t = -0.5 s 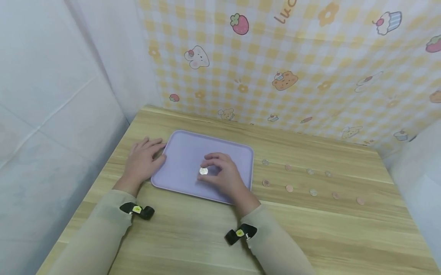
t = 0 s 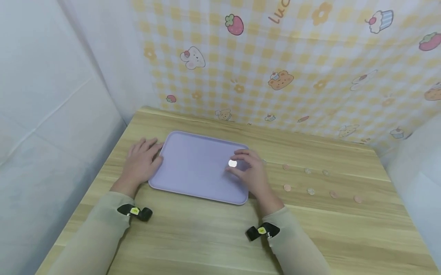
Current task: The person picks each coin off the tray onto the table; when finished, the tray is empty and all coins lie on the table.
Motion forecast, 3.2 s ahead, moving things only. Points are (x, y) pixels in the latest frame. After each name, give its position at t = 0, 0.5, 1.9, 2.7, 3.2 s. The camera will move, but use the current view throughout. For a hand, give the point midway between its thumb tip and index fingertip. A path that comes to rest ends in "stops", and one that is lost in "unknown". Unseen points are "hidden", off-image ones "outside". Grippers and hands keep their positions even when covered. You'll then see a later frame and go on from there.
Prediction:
shiny silver coin: (233, 163) (280, 160) (350, 175) hidden hidden
right hand: (226, 165) (275, 161) (350, 172) (351, 172) unknown

